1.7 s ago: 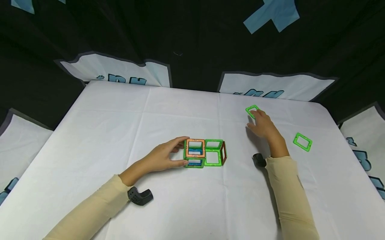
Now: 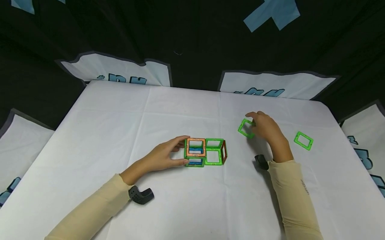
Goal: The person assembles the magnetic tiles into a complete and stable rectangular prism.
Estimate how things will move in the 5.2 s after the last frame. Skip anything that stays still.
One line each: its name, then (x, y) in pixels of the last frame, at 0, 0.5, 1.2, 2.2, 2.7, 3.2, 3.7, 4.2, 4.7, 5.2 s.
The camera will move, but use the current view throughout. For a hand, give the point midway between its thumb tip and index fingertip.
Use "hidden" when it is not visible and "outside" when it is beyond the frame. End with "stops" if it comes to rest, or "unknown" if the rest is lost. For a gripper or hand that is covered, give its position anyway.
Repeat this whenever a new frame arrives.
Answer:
green square magnetic tile: (247, 129) (238, 135) (221, 157) (214, 162) stops
green square magnetic tile: (304, 141) (304, 141) (304, 141) (304, 141) (304, 141) (304, 141) (304, 141) (304, 141) (302, 140) (269, 129)
right hand: (244, 122) (233, 131) (215, 154) (210, 163) (210, 161) (225, 139) (263, 125) (284, 131) (291, 137) (259, 127)

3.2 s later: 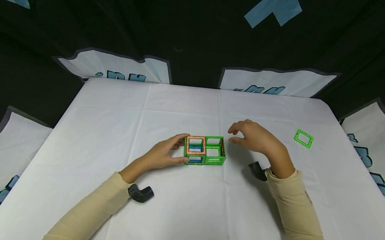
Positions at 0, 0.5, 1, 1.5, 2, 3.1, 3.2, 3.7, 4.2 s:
green square magnetic tile: (304, 139) (304, 139) (304, 139) (303, 138) (270, 127) (216, 147) stops
right hand: (225, 138) (263, 123) (284, 130) (291, 136) (259, 125) (205, 147) stops

